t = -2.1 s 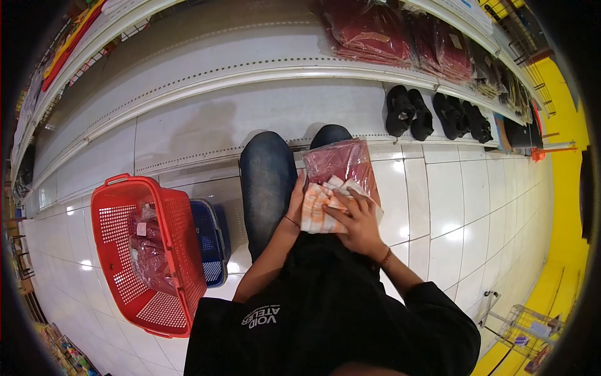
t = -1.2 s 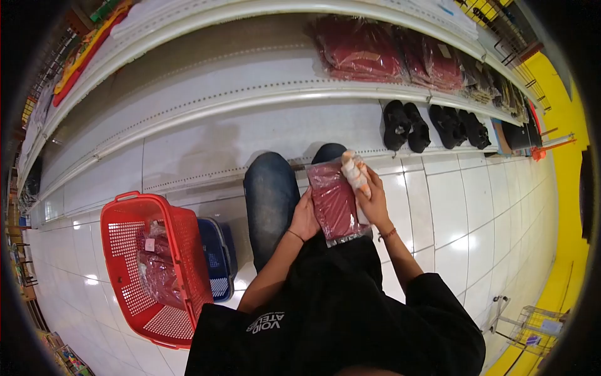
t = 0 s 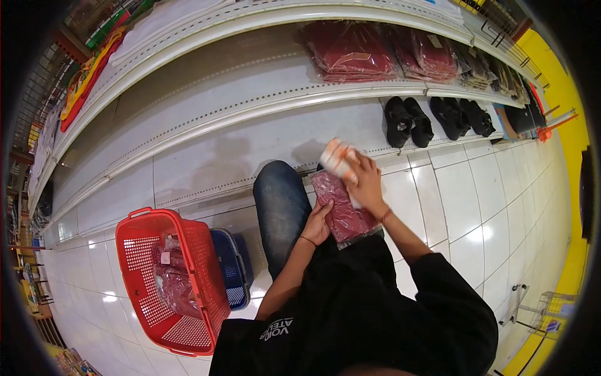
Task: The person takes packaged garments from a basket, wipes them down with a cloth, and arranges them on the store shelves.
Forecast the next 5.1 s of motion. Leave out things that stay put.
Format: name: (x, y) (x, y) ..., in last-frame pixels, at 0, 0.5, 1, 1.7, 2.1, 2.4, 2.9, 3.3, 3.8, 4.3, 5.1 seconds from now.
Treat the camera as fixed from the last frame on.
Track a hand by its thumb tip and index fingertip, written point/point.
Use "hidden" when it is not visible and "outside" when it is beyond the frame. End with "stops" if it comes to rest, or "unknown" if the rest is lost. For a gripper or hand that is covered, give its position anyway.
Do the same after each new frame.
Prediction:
orange and white checked cloth: (339, 161) (376, 139) (362, 139) stops
bagged maroon garment with green diamond tag: (344, 208) (350, 200) (350, 201) (350, 200) (350, 201) (347, 194) (328, 178) (309, 182) (300, 182) (251, 89) (243, 82)
left hand: (330, 202)/(333, 193) (337, 207)/(335, 192) (337, 208)/(335, 192) (337, 207)/(334, 191) (333, 203)/(334, 193) (325, 198)/(335, 190) (286, 199)/(283, 183) (281, 220)/(270, 200) (267, 215)/(258, 194) (218, 115)/(203, 103) (294, 215)/(295, 202)
right hand: (346, 178)/(347, 157) (374, 154)/(380, 137) (361, 69)/(358, 58) (357, 67)/(356, 52) (356, 74)/(356, 62) (334, 228)/(345, 197) (364, 192)/(361, 167) unknown

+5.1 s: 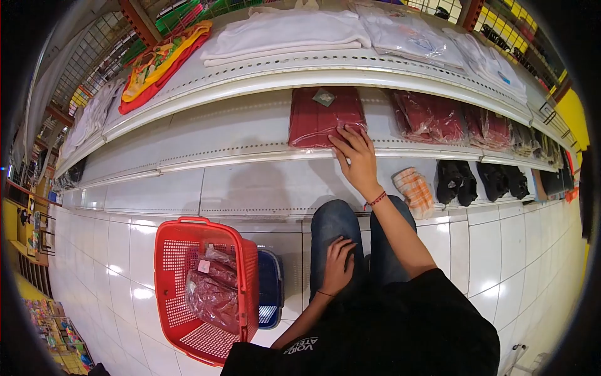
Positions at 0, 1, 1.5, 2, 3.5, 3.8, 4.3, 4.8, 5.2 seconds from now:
orange and white checked cloth: (413, 190) (413, 190) (413, 190) (413, 190) (413, 190) (413, 190) (411, 184) (429, 213) (378, 216)
bagged maroon garment with green corner tag: (213, 301) (213, 301) (213, 301) (213, 301) (299, 269) (394, 242) (390, 243) (388, 243) (385, 251)
left hand: (352, 256)/(355, 245) (341, 259)/(346, 252) (340, 262)/(343, 258) (325, 289)/(327, 276) (301, 313)/(285, 285) (381, 268)/(378, 247) (374, 261)/(366, 240) (374, 271)/(366, 241) (375, 272)/(368, 243)
right hand: (338, 150)/(333, 138) (399, 250)/(396, 248) (372, 237)/(368, 234) (407, 261)/(404, 258) (435, 236)/(415, 224) (412, 255)/(421, 227) (406, 194)/(415, 181) (430, 224)/(430, 206) (382, 238)/(374, 224)

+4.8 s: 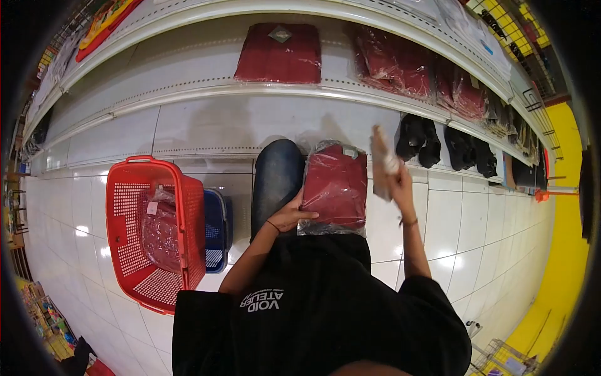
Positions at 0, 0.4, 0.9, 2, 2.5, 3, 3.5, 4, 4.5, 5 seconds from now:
orange and white checked cloth: (383, 164) (326, 159) (327, 200) (329, 151) (323, 160) (370, 202) (355, 188) (379, 166) (321, 186) (346, 178)
bagged maroon garment with green corner tag: (334, 188) (331, 196) (336, 173) (327, 192) (325, 195) (336, 182) (356, 159) (339, 189) (342, 172) (326, 194)
left hand: (318, 217)/(313, 184) (320, 218)/(315, 187) (315, 220)/(315, 195) (319, 217)/(312, 184) (311, 218)/(312, 189) (340, 204)/(337, 179) (315, 182)/(333, 165) (317, 201)/(317, 186) (316, 209)/(315, 191) (312, 209)/(315, 187)
right hand: (383, 175)/(385, 157) (328, 183)/(321, 167) (328, 225)/(322, 205) (330, 172)/(330, 155) (327, 180)/(325, 163) (368, 207)/(367, 201) (365, 209)/(358, 194) (378, 178)/(381, 166) (324, 206)/(319, 187) (347, 201)/(349, 181)

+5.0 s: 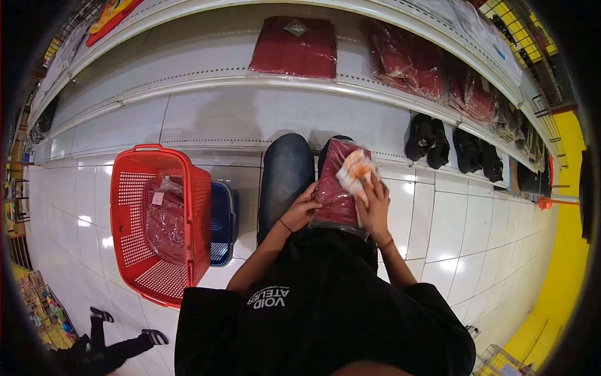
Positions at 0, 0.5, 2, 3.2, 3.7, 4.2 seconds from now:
orange and white checked cloth: (357, 174) (334, 147) (344, 206) (338, 147) (353, 197) (360, 128)
bagged maroon garment with green corner tag: (336, 190) (338, 193) (348, 173) (342, 192) (349, 168) (345, 187)
right hand: (357, 198)/(361, 177) (335, 163)/(335, 147) (339, 225)/(340, 207) (335, 163)/(333, 146) (347, 217)/(348, 196) (356, 147)/(359, 131)

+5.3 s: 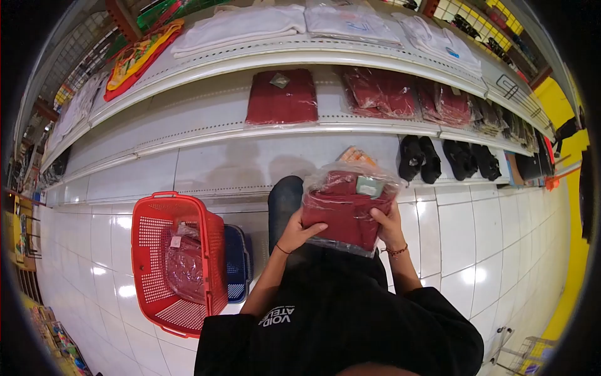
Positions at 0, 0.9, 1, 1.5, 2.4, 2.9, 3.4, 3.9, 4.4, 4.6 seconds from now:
bagged maroon garment with green corner tag: (347, 210) (283, 102) (283, 101) (281, 97) stops
bagged maroon garment with pink label: (185, 262) (185, 262) (185, 262) (185, 262) (196, 262) (195, 263) (159, 269) (290, 222) (351, 223) (355, 225)
left hand: (324, 225)/(319, 203) (256, 116)/(246, 105) (256, 120)/(246, 109) (253, 108)/(246, 100) (185, 285)/(175, 280) (189, 282)/(189, 283) (153, 265)/(139, 256) (260, 256)/(231, 210) (329, 215)/(315, 182) (329, 214)/(317, 176)
right hand: (373, 211)/(376, 188) (309, 108)/(325, 92) (313, 120)/(327, 100) (311, 114)/(312, 104) (368, 174)/(365, 169) (378, 183)/(376, 178) (362, 184)/(359, 179) (379, 192)/(371, 131) (397, 220)/(389, 195) (398, 221)/(396, 200)

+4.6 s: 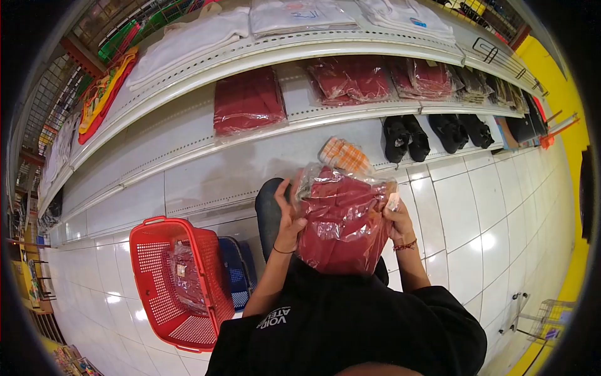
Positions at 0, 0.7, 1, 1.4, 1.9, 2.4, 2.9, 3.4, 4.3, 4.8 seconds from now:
orange and white checked cloth: (346, 157) (346, 157) (346, 157) (344, 154) (357, 208) (341, 191) (327, 205) (348, 225) (350, 225) (329, 182)
bagged maroon garment with pink label: (342, 221) (343, 215) (339, 214) (338, 214) (332, 214) (332, 216) (332, 221) (329, 214) (331, 215) (334, 220)
left hand: (306, 219)/(291, 179) (316, 214)/(315, 201) (314, 213)/(313, 204) (319, 226)/(315, 211) (321, 235)/(318, 214) (321, 235)/(315, 210) (320, 237)/(316, 212) (319, 236)/(314, 210) (319, 238)/(315, 215) (314, 239)/(316, 220)
right hand: (384, 213)/(379, 190) (372, 196)/(374, 186) (371, 172)/(374, 170) (349, 159)/(349, 154) (359, 213)/(357, 191) (338, 190)/(333, 174) (320, 214)/(308, 199) (345, 233)/(339, 215) (345, 234)/(341, 215) (324, 187)/(317, 173)

